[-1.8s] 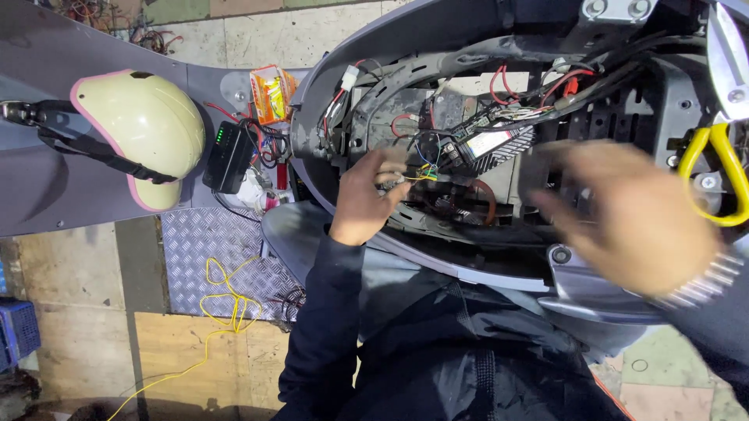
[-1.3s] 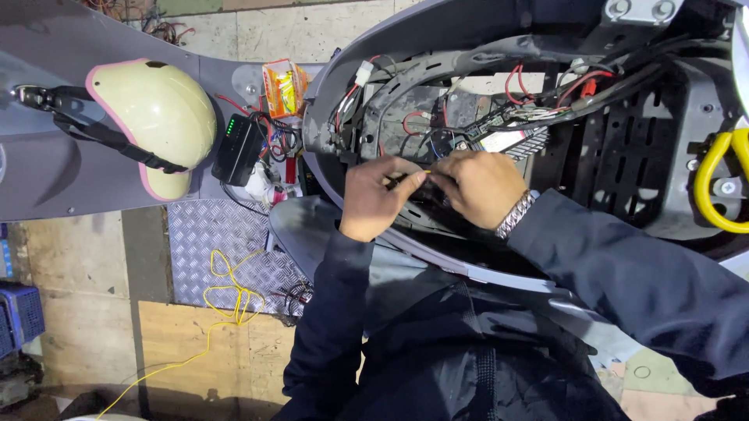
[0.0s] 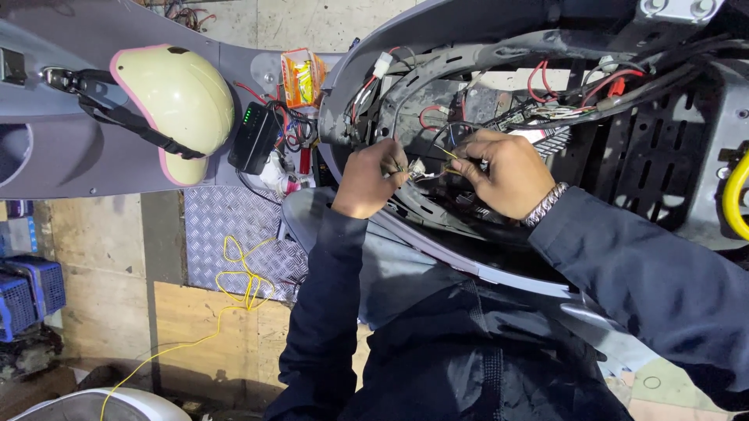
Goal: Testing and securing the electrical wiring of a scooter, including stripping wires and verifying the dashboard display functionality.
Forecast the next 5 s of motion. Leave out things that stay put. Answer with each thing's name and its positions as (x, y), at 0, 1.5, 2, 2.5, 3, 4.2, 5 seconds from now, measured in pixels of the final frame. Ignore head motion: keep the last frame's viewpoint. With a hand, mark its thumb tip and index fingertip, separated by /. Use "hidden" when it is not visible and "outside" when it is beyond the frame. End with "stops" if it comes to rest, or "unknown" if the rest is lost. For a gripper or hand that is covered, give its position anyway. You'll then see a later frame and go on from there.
left hand: (408, 170)/(402, 149) (431, 140)/(435, 137) (414, 171)/(409, 163) (438, 167)/(434, 157) (419, 153)/(421, 151) (430, 157)/(431, 156) (419, 163)/(431, 152)
right hand: (455, 163)/(457, 163) (437, 151)/(438, 142) (437, 158)/(436, 151) (433, 169)/(430, 163) (433, 169)/(430, 165) (437, 170)/(432, 166) (432, 166)/(436, 171)

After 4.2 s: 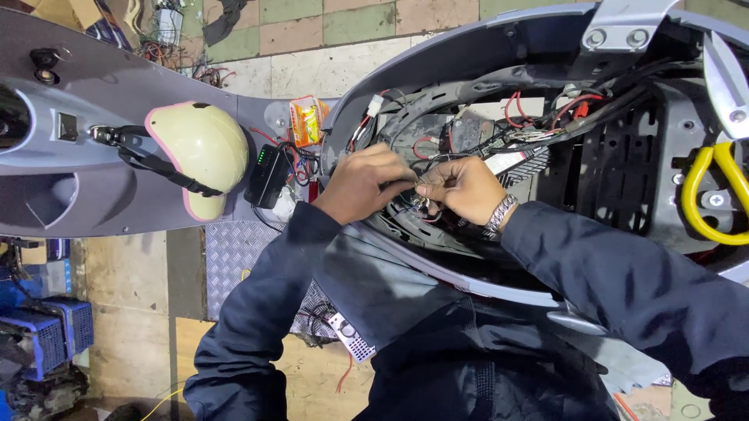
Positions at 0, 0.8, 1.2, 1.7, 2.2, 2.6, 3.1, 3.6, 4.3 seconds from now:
left hand: (412, 181)/(412, 179) (406, 187)/(416, 177) (407, 190)/(412, 176) (414, 199)/(410, 206) (406, 199)/(413, 186) (418, 191)/(413, 188) (409, 200)/(415, 184) (385, 189)/(380, 175) (385, 169)/(390, 170)
right hand: (422, 192)/(418, 190) (417, 189)/(422, 194) (422, 187)/(420, 178) (426, 201)/(427, 198) (429, 195)/(427, 194) (425, 195)/(428, 193) (422, 194)/(426, 192) (425, 192)/(429, 191) (432, 178)/(437, 166)

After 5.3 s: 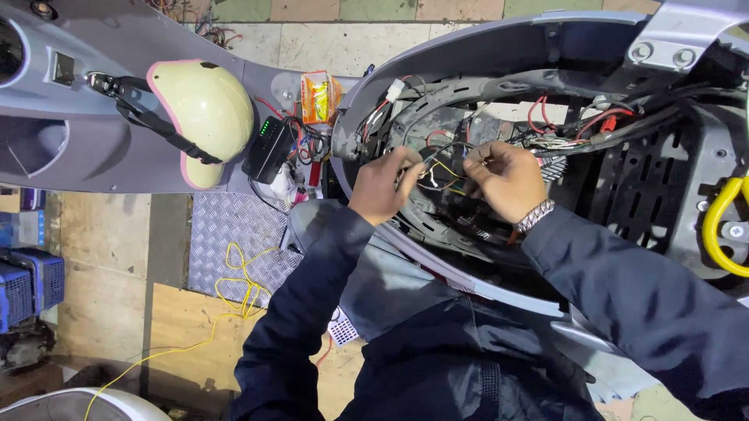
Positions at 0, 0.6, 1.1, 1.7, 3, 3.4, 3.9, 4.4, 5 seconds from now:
bundle of thin colored wires with connector: (440, 173) (445, 179) (452, 188) (449, 191) (444, 185) (447, 191) (444, 188) stops
left hand: (420, 167)/(420, 157) (430, 186)/(433, 177) (446, 185)/(451, 176) (445, 178)/(446, 168) (439, 179)/(434, 182) (438, 188)/(446, 175) (440, 186)/(438, 185) (433, 201)/(443, 181) (441, 194)/(436, 194)
right hand: (467, 163)/(466, 165) (471, 173)/(470, 169) (457, 187)/(459, 178) (455, 189)/(458, 186) (450, 194)/(455, 192) (452, 192)/(452, 187) (451, 196)/(454, 190) (452, 197)/(454, 186) (450, 180)/(450, 169)

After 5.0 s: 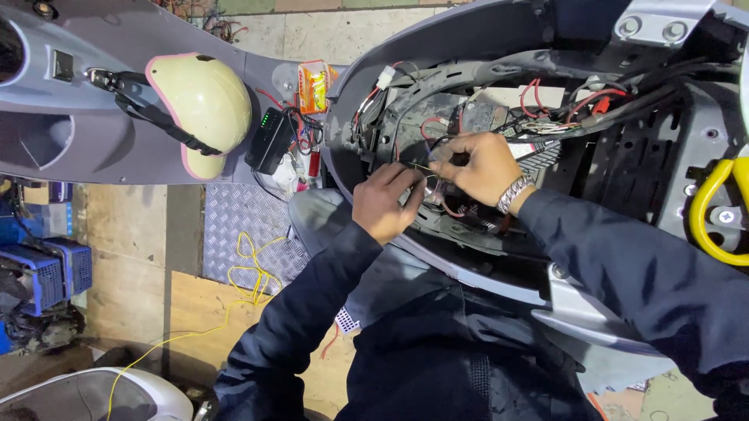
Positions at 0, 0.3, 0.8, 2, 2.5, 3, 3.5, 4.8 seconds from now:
left hand: (424, 181)/(421, 181) (387, 162)/(379, 153) (395, 156)/(392, 149) (423, 179)/(431, 171) (421, 175)/(420, 159) (421, 182)/(419, 172) (410, 182)/(421, 167) (411, 171)/(414, 161)
right hand: (436, 167)/(437, 155) (438, 162)/(437, 156) (435, 187)/(428, 183) (429, 189)/(431, 176) (432, 188)/(432, 181) (435, 194)/(438, 191) (438, 187)/(442, 188) (429, 192)/(428, 188)

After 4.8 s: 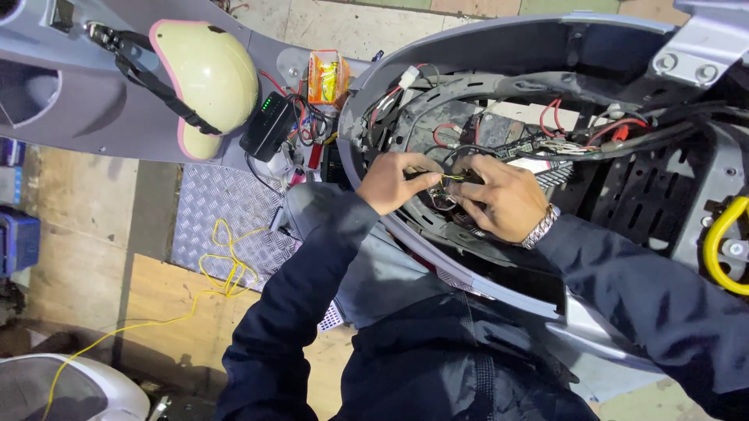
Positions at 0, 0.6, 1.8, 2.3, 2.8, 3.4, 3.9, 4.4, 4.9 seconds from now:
left hand: (440, 174)/(440, 165) (438, 165)/(439, 159) (430, 175)/(433, 159) (437, 165)/(438, 159) (435, 161)/(439, 159) (437, 161)/(435, 154) stops
right hand: (456, 197)/(454, 193) (456, 193)/(453, 192) (465, 184)/(464, 164) (461, 187)/(458, 172) (456, 181)/(453, 169) (453, 191)/(455, 195) (464, 207)/(470, 213) (459, 205)/(459, 207) (454, 199)/(453, 195)

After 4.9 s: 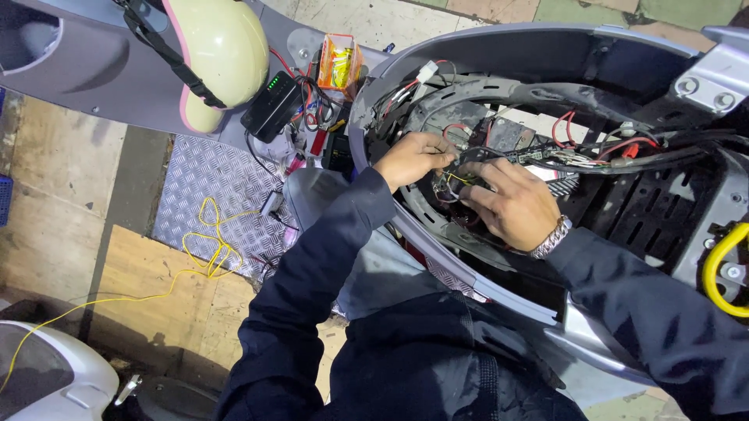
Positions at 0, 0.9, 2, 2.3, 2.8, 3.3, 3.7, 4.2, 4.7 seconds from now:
left hand: (452, 156)/(456, 156) (363, 151)/(375, 144) (51, 49)/(52, 36) (2, 56)/outside outside outside outside outside outside
right hand: (466, 198)/(465, 194) (500, 159)/(506, 160) outside outside outside outside outside outside outside

